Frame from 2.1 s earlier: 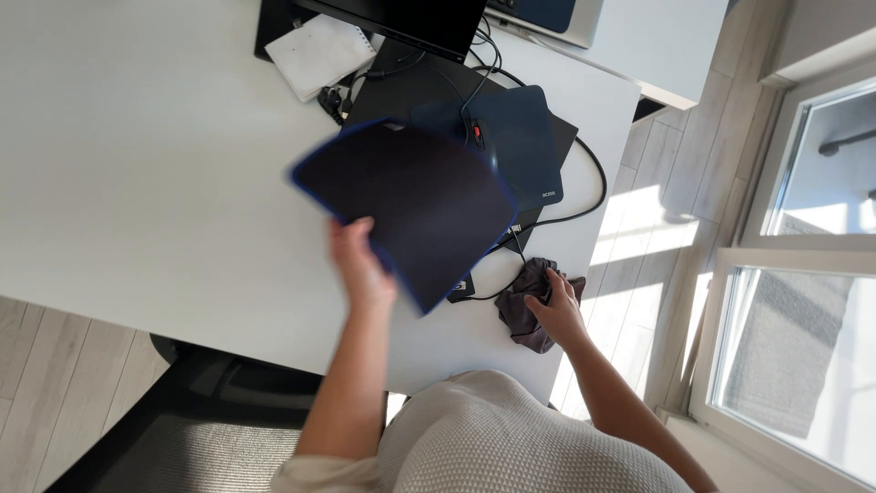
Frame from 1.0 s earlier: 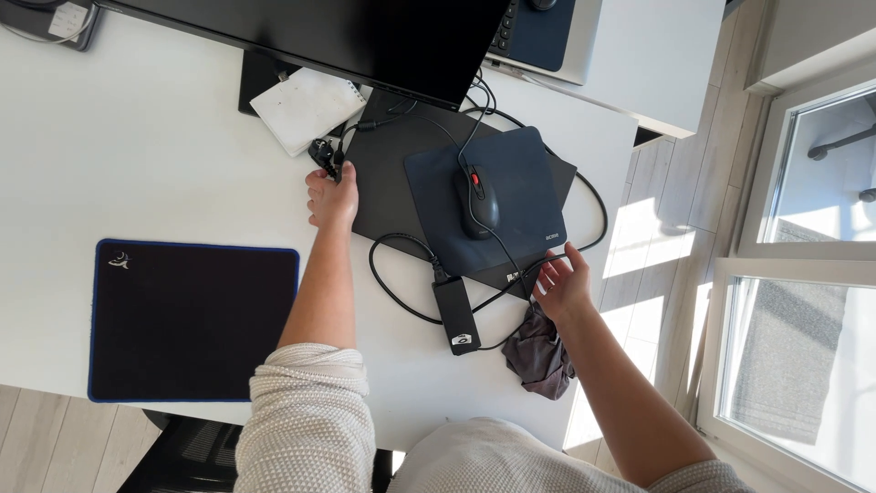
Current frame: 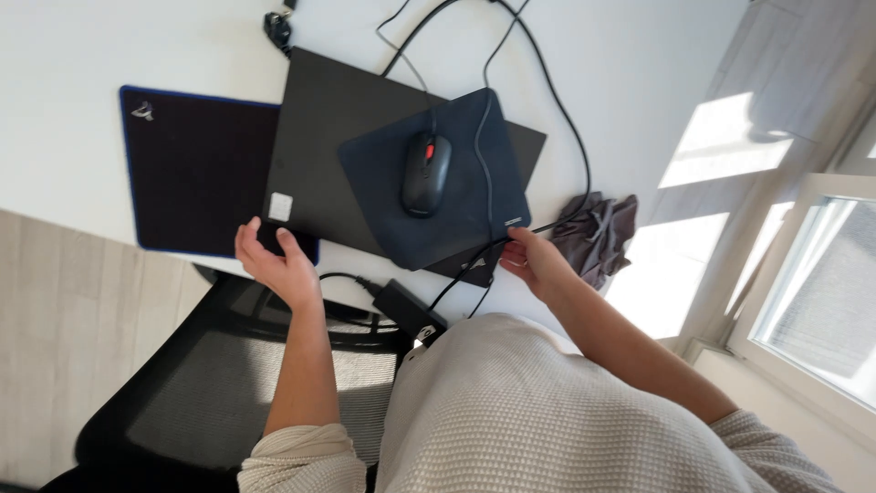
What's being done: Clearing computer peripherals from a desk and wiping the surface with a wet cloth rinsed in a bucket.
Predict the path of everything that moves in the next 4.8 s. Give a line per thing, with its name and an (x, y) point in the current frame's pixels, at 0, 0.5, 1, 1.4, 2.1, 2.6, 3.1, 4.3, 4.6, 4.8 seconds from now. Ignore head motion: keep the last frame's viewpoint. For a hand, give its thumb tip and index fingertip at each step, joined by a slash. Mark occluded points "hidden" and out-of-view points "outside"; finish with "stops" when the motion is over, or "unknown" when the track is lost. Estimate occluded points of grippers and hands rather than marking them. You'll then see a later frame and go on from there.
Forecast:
grey cleaning cloth: (595, 238) (609, 227) outside outside outside outside outside outside (661, 86) (635, 181)
black ThinkPad laptop: (400, 167) (383, 173) stops
black laptop charger with cables: (409, 312) (409, 312) (409, 312) (461, 81) (432, 125) (437, 129) (421, 116) (426, 104) (449, 208) (449, 208)
left hand: (278, 228)/(251, 218) (432, 175)/(435, 160) (565, 37)/(533, 3) (537, 29)/outside (532, 14)/(530, 6) (528, 6)/outside outside (520, 8)/outside (542, 50)/(504, 12) (561, 121)/(541, 81)
right hand: (508, 231)/(505, 237) (574, 225)/(608, 195) outside outside outside outside (462, 54)/(422, 34) (538, 46)/(496, 21) (626, 126)/(591, 95) (610, 207)/(583, 179)

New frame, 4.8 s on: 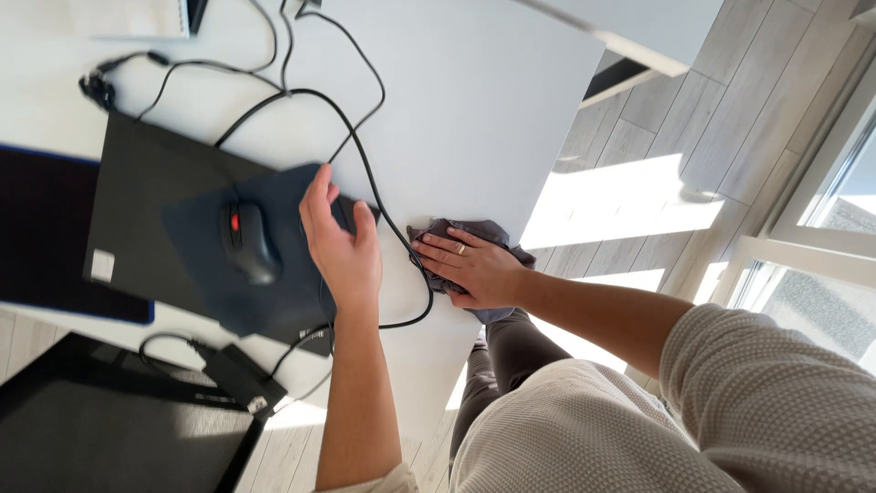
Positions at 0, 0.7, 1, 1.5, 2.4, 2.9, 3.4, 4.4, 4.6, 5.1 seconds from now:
grey cleaning cloth: (472, 267) (426, 414) (416, 390) (453, 271) (473, 206) (447, 324) stops
black ThinkPad laptop: (226, 233) (226, 233) (226, 233) (226, 233) (226, 233) (226, 233) (261, 230) (352, 135) (354, 135) (344, 137)
dark blue mouse pad: (256, 251) (256, 251) (256, 251) (256, 251) (365, 348) (398, 379) stops
black wired mouse with red wheel: (249, 242) (249, 242) (249, 242) (249, 242) (249, 242) (249, 242) (249, 242) (322, 159) (337, 149) (386, 214)
black laptop charger with cables: (386, 226) (386, 226) (386, 226) (386, 226) (386, 226) (386, 226) (386, 226) (386, 226) (386, 226) (339, 203)
left hand: (358, 210)/(324, 172) (353, 433)/(339, 409) (342, 448)/(338, 426) (362, 337)/(350, 316) (387, 400)/(395, 407) (280, 406)/(286, 391) (214, 292)/(206, 295) (331, 185)/(272, 170) (343, 182)/(290, 154) (349, 223)/(336, 212)
right hand: (451, 290)/(419, 261) (402, 475)/(386, 459) (385, 405)/(359, 383) (420, 301)/(393, 292) (424, 222)/(396, 191) (379, 282)/(383, 248) (358, 198)/(375, 198) (467, 91)/(483, 85) (463, 101)/(480, 80) (403, 109)/(399, 132)

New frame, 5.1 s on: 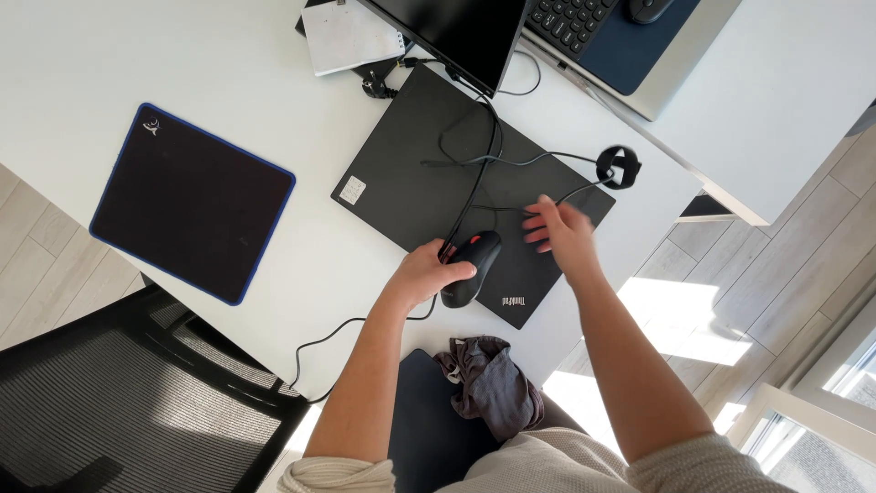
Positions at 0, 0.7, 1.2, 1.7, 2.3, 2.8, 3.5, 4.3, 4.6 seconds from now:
grey cleaning cloth: (493, 383) (493, 383) (493, 383) (493, 383) (490, 374) (532, 251) (530, 248) (461, 187) (470, 200)
black wired mouse with red wheel: (469, 268) (469, 296) (366, 330) stops
black laptop charger with cables: (445, 249) (461, 254) (417, 267) (391, 359) (386, 360) (359, 340) (393, 295) (393, 259) (396, 257)
left hand: (477, 274)/(454, 259) (472, 323)/(445, 269) (420, 298)/(409, 257) (422, 414)/(390, 373) (410, 384)/(395, 387) (364, 364)/(361, 398) (389, 335)/(381, 376) (385, 253)/(374, 252) (366, 201)/(330, 184)
right hand: (544, 195)/(528, 209) (508, 205)/(496, 213) (481, 314)/(457, 314) (405, 386)/(402, 349) (485, 415)/(458, 402) (513, 269)/(513, 236) (482, 260)/(460, 240) (431, 149)/(444, 160) (445, 147)/(462, 160)

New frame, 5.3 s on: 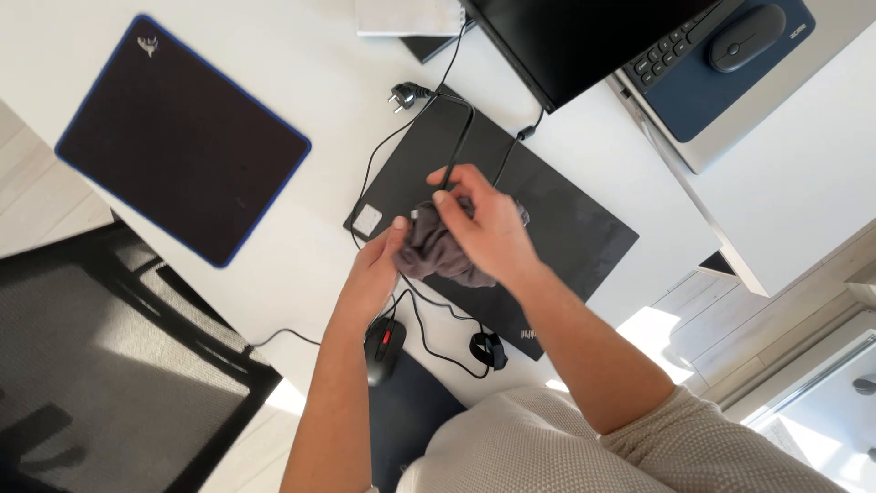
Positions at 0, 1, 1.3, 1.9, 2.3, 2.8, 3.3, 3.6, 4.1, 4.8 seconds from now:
grey cleaning cloth: (449, 244) (471, 121) (391, 206) (482, 194) (564, 258) (422, 387) (428, 395) stops
black ThinkPad laptop: (490, 226) (490, 226) (490, 226) (490, 226) (490, 226) (490, 226) (492, 221) (484, 225) (566, 207) (589, 197)
black laptop charger with cables: (445, 185) (213, 288) (213, 290) (299, 304) (312, 311) (293, 330) (288, 321) stops
left hand: (406, 218)/(423, 228) (194, 348)/(200, 410) (209, 320)/(209, 385) (298, 338)/(308, 368) (314, 350)/(311, 356) (297, 415)/(256, 394) (441, 372)/(422, 337) (452, 282)/(427, 287) (523, 243)/(499, 247) (485, 384)/(493, 366)
right hand: (442, 198)/(435, 182) (456, 139)/(443, 99) (396, 216)/(363, 187) (504, 208)/(485, 174) (543, 296)/(555, 264) (412, 395)/(433, 362) (591, 250)/(617, 220) (585, 206)/(591, 197) (675, 197)/(673, 201) (545, 281)/(537, 270)

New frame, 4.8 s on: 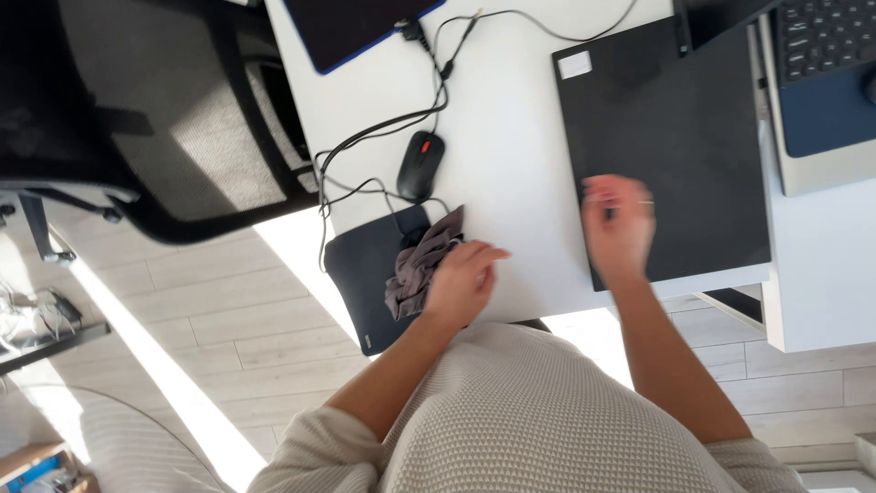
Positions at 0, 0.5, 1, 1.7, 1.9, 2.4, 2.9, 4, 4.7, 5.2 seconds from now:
grey cleaning cloth: (422, 267) (413, 297) (411, 252) (522, 279) (459, 268) (428, 294) stops
dark blue mouse pad: (383, 278) (392, 273) (362, 303) (479, 180) (558, 180) (502, 190) (496, 188) (511, 195) stops
black wired mouse with red wheel: (420, 166) (420, 166) (420, 166) (420, 166) (420, 166) (420, 166) (407, 154) (455, 210) (463, 171) (503, 207)
black laptop charger with cables: (349, 148) (349, 148) (349, 148) (349, 148) (349, 148) (349, 148) (349, 148) (349, 148) (301, 114) (211, 122)
left hand: (489, 270)/(504, 256) (357, 289)/(349, 290) (329, 320)/(329, 315) (430, 201)/(456, 191) (484, 188)/(502, 180) (455, 208)/(447, 202) (407, 189)/(390, 143) (416, 144)/(402, 92) (308, 97)/(319, 99) (160, 96)/(181, 101)
right hand: (590, 205)/(590, 187) (398, 327)/(388, 298) (388, 262)/(398, 238) (498, 266)/(525, 239) (436, 277)/(455, 237) (459, 259)/(463, 244) (480, 211)/(515, 181) (434, 193)/(465, 166) (427, 158)/(489, 140) (480, 205)/(541, 197)

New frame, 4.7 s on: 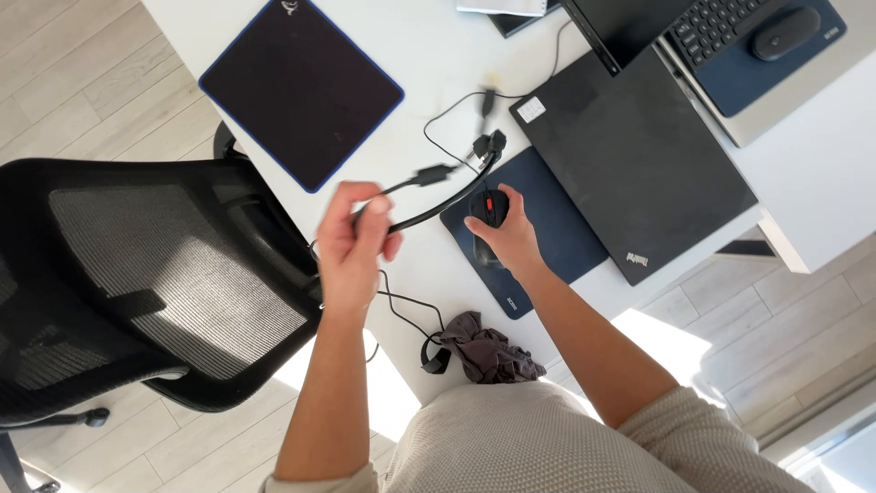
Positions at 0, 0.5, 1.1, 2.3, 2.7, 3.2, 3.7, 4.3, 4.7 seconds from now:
grey cleaning cloth: (489, 351) (489, 351) (503, 335) outside stops
black wired mouse with red wheel: (487, 223) (527, 242) stops
black laptop charger with cables: (370, 219) (294, 255) outside outside outside outside outside outside outside
left hand: (376, 201)/(384, 200) (264, 245)/(280, 244) outside outside outside outside outside unknown
right hand: (462, 222)/(503, 188) (509, 248)/(563, 219) (448, 323)/(445, 273) (326, 424)/(301, 430) outside outside outside outside outside

